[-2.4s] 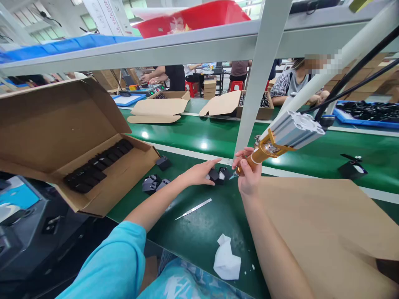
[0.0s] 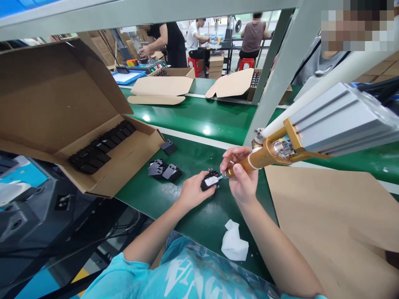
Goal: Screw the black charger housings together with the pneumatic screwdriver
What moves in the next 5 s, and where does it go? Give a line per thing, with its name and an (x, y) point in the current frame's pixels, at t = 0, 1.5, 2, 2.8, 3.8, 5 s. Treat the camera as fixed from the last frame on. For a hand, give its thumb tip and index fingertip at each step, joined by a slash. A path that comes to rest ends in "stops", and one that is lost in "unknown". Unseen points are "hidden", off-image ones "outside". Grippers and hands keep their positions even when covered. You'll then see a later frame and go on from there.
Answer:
black charger housing: (210, 180) (205, 175) (206, 175) (207, 176) hidden (167, 145)
black charger housing: hidden hidden hidden (244, 134) (244, 134) (206, 174)
left hand: (214, 187)/(212, 175) (210, 181)/(208, 169) (209, 176)/(216, 163) (212, 182)/(215, 171) (177, 150)/(179, 141) (202, 181)/(209, 161)
right hand: (234, 165)/(234, 154) (236, 162)/(244, 148) (238, 161)/(244, 148) (236, 160)/(240, 149) (240, 156)/(244, 147) (238, 158)/(242, 148)

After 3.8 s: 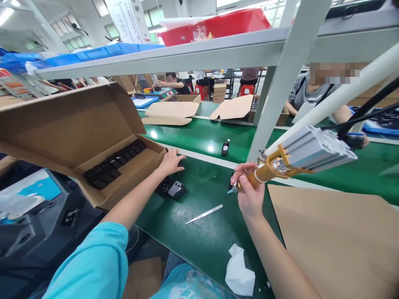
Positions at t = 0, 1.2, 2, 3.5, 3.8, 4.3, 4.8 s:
gold and silver pneumatic tool: (286, 162) (285, 163) (282, 168) (284, 170) (284, 167) stops
black charger housing: (225, 149) (210, 192) (214, 199) (220, 201) (216, 197) (208, 186) (212, 189)
left hand: (183, 168)/(185, 159) (206, 200)/(213, 179) (218, 206)/(212, 196) (228, 208)/(222, 196) (223, 202)/(217, 194) (216, 190)/(217, 181) (212, 191)/(218, 182)
right hand: (241, 176)/(244, 167) (240, 177)/(243, 168) (233, 184)/(235, 174) (233, 188)/(232, 180) (234, 185)/(234, 174) (236, 184)/(237, 171) (236, 183)/(237, 171)

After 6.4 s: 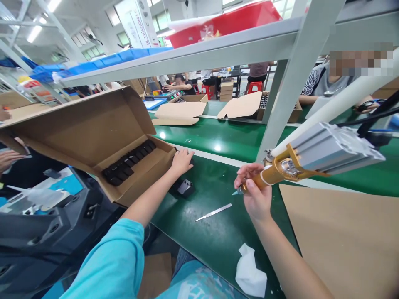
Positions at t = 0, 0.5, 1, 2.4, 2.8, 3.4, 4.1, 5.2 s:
gold and silver pneumatic tool: (293, 164) (294, 164) (293, 164) (298, 159) (304, 156) (312, 153) (308, 152) (298, 165)
black charger housing: hidden hidden hidden (216, 179) (212, 159) (209, 140) stops
black charger housing: hidden hidden hidden (201, 179) (192, 160) (182, 138) stops
black charger housing: hidden (188, 159) (190, 162) (224, 176) (207, 158) (189, 141) stops
black charger housing: hidden hidden hidden (246, 180) (246, 180) (246, 180) (217, 190) (221, 191)
left hand: (192, 165)/(192, 153) (193, 164)/(185, 146) (194, 169)/(187, 148) (195, 180)/(215, 157) unknown
right hand: (248, 179)/(248, 168) (247, 179)/(249, 168) (248, 178)/(248, 168) (255, 172)/(257, 163) (261, 167)/(263, 160) (267, 166)/(271, 157) (265, 166)/(269, 157) (246, 180)/(246, 168)

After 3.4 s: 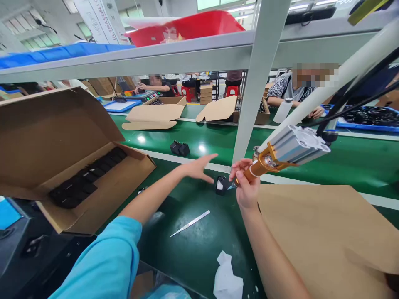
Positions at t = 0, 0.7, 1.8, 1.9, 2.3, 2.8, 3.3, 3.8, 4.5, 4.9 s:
gold and silver pneumatic tool: (274, 157) (271, 157) (260, 171) (260, 172) (261, 171) (261, 170) (258, 171) (260, 168) stops
black charger housing: (221, 184) (192, 200) (197, 200) (198, 203) (198, 207) (200, 205) (208, 207) (205, 205) (198, 198) (198, 201)
left hand: (211, 178)/(215, 153) (197, 208)/(204, 181) (203, 205)/(200, 191) (204, 208)/(203, 193) (205, 211)/(204, 196) (208, 210)/(207, 196) (217, 210)/(215, 202) (212, 209)/(211, 194) (202, 198)/(208, 188) (204, 200)/(207, 188)
right hand: (238, 171)/(242, 162) (236, 172)/(240, 162) (216, 189)/(217, 177) (216, 190)/(216, 177) (217, 189)/(217, 182) (216, 191)/(216, 181) (215, 192)/(215, 185) (218, 191)/(216, 177) (222, 186)/(222, 174) (222, 185)/(222, 173)

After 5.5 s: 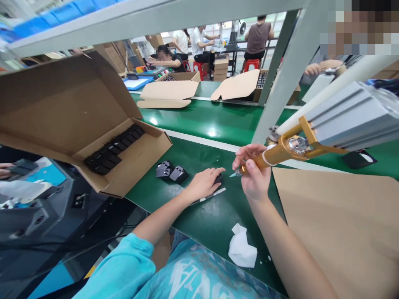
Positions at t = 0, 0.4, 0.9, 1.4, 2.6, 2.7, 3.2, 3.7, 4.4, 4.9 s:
gold and silver pneumatic tool: (304, 142) (301, 142) (288, 142) (285, 142) (301, 146) (301, 146) (298, 149) (300, 148) (295, 151) (301, 145)
black charger housing: (216, 178) (175, 141) (171, 146) stops
black charger housing: hidden hidden hidden (242, 131) (213, 181) (214, 181) (215, 182) (216, 182) (224, 185) (213, 174)
left hand: (219, 183)/(223, 170) (178, 145)/(175, 130) unknown
right hand: (247, 161)/(247, 150) (246, 160)/(248, 150) (246, 160)/(245, 150) (245, 160)/(244, 151) (242, 165)/(244, 153) (242, 165)/(244, 152) (240, 168)/(241, 155) (242, 167)/(242, 157) (239, 172)/(236, 166) (247, 167)/(244, 153)

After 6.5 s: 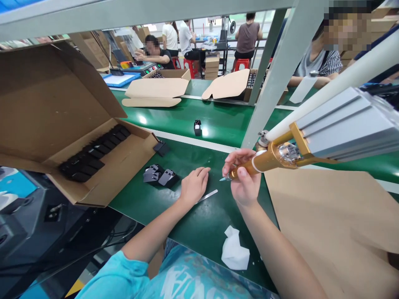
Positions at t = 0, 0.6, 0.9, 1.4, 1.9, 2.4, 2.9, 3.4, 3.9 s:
black charger housing: hidden (190, 161) (166, 147) (165, 147) stops
black charger housing: (198, 128) (198, 128) (198, 128) (170, 115) (194, 146) (207, 180) (207, 182) (208, 186) (207, 186)
left hand: (206, 174)/(210, 169) (189, 156)/(190, 145) (171, 151)/(168, 131) (181, 126)/(169, 112) (195, 155)/(199, 133) (205, 188)/(217, 175) (210, 189)/(207, 180) (213, 191)/(209, 181) (214, 191)/(209, 181)
right hand: (239, 168)/(238, 155) (240, 166)/(239, 154) (241, 165)/(240, 154) (242, 164)/(240, 154) (244, 162)/(243, 152) (241, 162)/(242, 152) (238, 167)/(237, 155) (235, 172)/(232, 162) (238, 174)/(236, 157)

